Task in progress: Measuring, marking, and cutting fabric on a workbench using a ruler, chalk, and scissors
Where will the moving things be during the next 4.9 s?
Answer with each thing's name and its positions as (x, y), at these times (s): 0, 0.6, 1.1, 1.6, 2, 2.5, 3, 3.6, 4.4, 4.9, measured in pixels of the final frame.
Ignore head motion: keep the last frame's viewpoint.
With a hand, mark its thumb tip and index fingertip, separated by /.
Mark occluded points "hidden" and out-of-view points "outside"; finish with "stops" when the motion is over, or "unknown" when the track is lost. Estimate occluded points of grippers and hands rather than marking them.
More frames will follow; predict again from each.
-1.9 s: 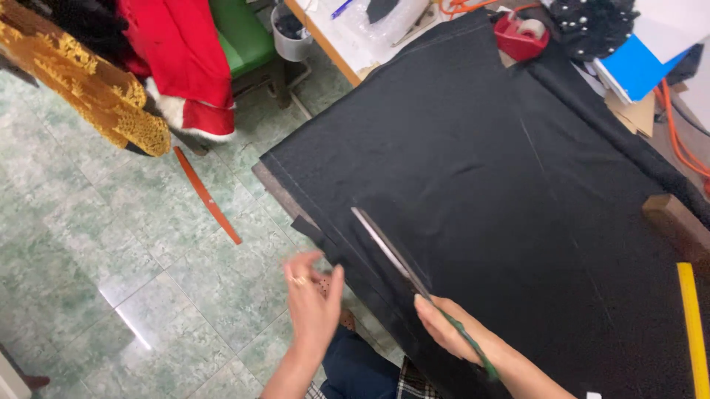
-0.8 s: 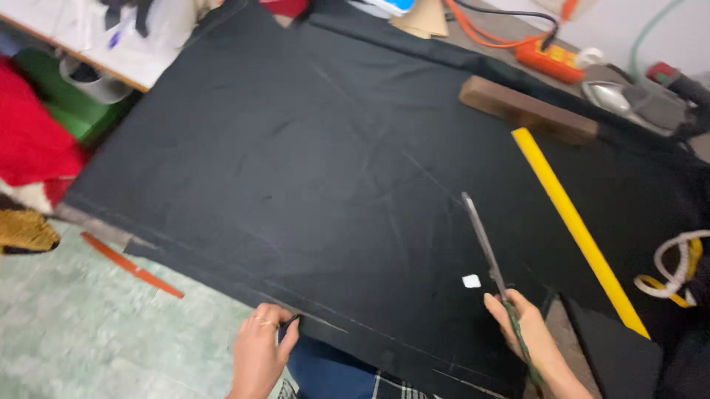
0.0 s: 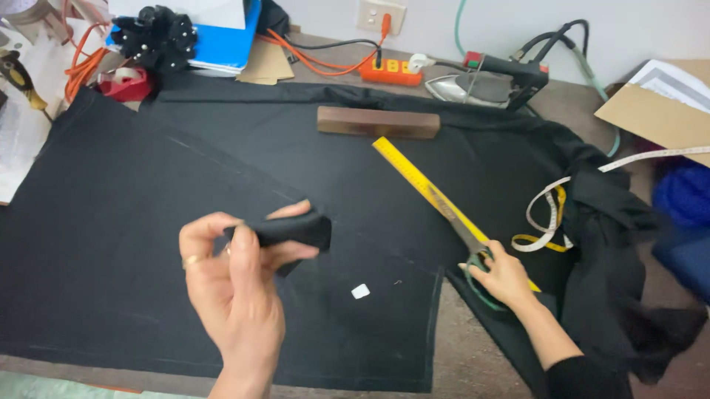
green-handled scissors: (470, 242) (455, 237) stops
black fabric strip: (305, 233) (381, 184) (357, 206) (357, 136) (353, 145) stops
yellow ruler: (453, 211) (453, 211) (453, 211) (453, 211) (453, 211) (453, 211) (447, 210) (454, 204) (373, 348) (235, 398)
left hand: (240, 230)/(234, 231) (385, 166)/(377, 169) (324, 146)/(320, 144) (310, 116)/(292, 105) (294, 293)/(269, 266) (384, 352)/(362, 316) (410, 372)/(395, 333) (413, 372)/(398, 336) (424, 357)/(409, 322) outside
right hand: (463, 267)/(482, 248) (456, 251)/(464, 221) (417, 244)/(414, 242) (414, 150)/(417, 128) (467, 254)/(462, 247) (494, 275)/(489, 268) (507, 270)/(512, 259) (517, 259)/(520, 269) (481, 323)/(496, 327) (378, 279)/(375, 270)

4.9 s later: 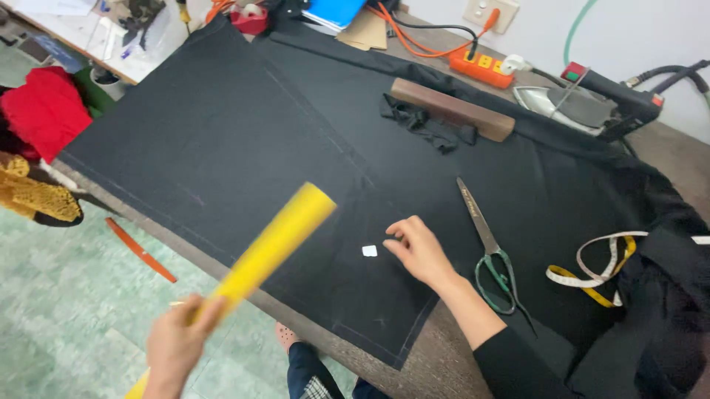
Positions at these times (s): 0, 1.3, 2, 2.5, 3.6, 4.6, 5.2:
yellow ruler: (231, 290) (250, 280) (264, 289) (264, 297) (255, 296) (226, 276) (248, 183)
white tailor's chalk: (369, 250) (425, 321) (391, 374) (399, 382) (400, 375) (367, 366) (441, 352)
left hand: (223, 303)/(212, 324) (241, 271)/(239, 272) (191, 249)/(188, 247) (172, 246)/(165, 233) (152, 240)/(148, 231) (162, 230)/(155, 223) (245, 193)/(248, 192)
right hand: (390, 243)/(390, 235) (424, 324)/(428, 324) (392, 375)/(391, 377) (402, 383)/(400, 382) (408, 380)/(406, 379) (373, 368)/(370, 367) (446, 356)/(444, 354)

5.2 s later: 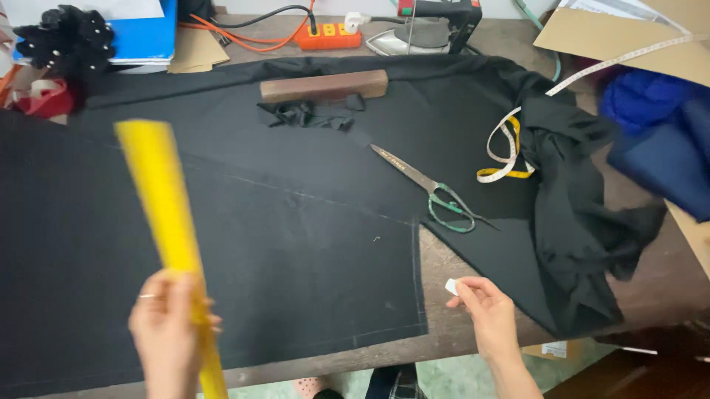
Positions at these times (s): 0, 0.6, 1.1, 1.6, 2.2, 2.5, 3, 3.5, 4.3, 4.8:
yellow ruler: (181, 266) (385, 270) (396, 256) (413, 221) (409, 211) (408, 211) (404, 212) (404, 211) (391, 219) (386, 231)
white tailor's chalk: (453, 286) (441, 221) (428, 216) (432, 217) (435, 217) (434, 219) (435, 219) (436, 222) (429, 213) (426, 218)
left hand: (186, 278)/(188, 275) (382, 284)/(371, 265) (398, 270)/(388, 249) (424, 228)/(396, 202) (428, 219)/(397, 196) (422, 218)/(396, 196) (420, 216)/(393, 197) (417, 214)/(393, 197) (407, 220)/(382, 207) (404, 221)/(372, 220)
right hand: (457, 287)/(454, 285) (444, 221)/(441, 223) (431, 215)/(428, 214) (434, 216)/(426, 214) (439, 217)/(422, 216) (438, 219)/(423, 218) (441, 220)/(421, 218) (441, 221)/(423, 215) (433, 218)/(431, 217) (427, 220)/(422, 218)

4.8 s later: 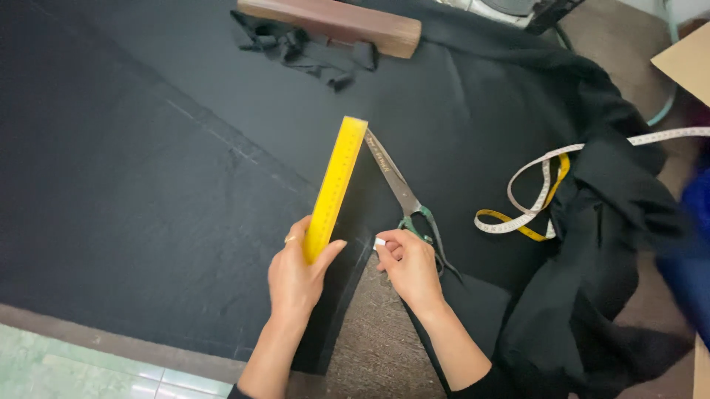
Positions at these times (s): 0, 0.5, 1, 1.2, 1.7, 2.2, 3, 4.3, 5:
yellow ruler: (316, 244) (313, 315) (316, 320) (317, 320) (318, 319) (317, 320) (319, 319) (303, 366) (306, 364)
white tailor's chalk: (379, 243) (376, 243) (375, 242) (376, 241) (375, 242) (372, 247) (356, 285) (347, 304) (339, 333)
left hand: (341, 243)/(309, 222) (309, 328)/(305, 294) (312, 332)/(308, 298) (313, 332)/(309, 299) (314, 331)/(310, 298) (315, 330)/(311, 299) (324, 329)/(313, 298) (301, 383)/(292, 352) (305, 380)/(295, 349)
right hand: (379, 247)/(377, 240) (375, 245)/(375, 236) (374, 243)/(376, 238) (375, 244)/(378, 237) (372, 243)/(376, 237) (371, 247)/(372, 242) (355, 285)/(355, 282) (347, 306)/(347, 299) (338, 334)/(338, 329)

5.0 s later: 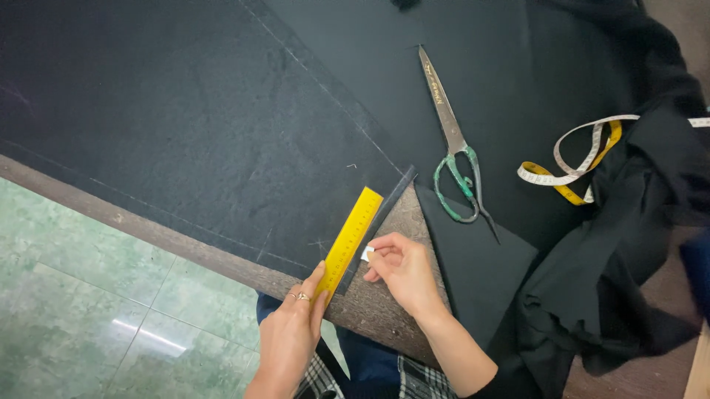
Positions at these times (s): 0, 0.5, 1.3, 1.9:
yellow ruler: (330, 279) (329, 279) (94, 216) (228, 158)
white tailor's chalk: (367, 254) (362, 265) (381, 279) (401, 236)
left hand: (327, 294)/(321, 263) (328, 295)/(322, 264) (94, 234)/(77, 222) (224, 150)/(242, 133)
right hand: (367, 255)/(367, 251) (362, 267)/(360, 263) (384, 285)/(375, 272) (401, 237)/(397, 238)

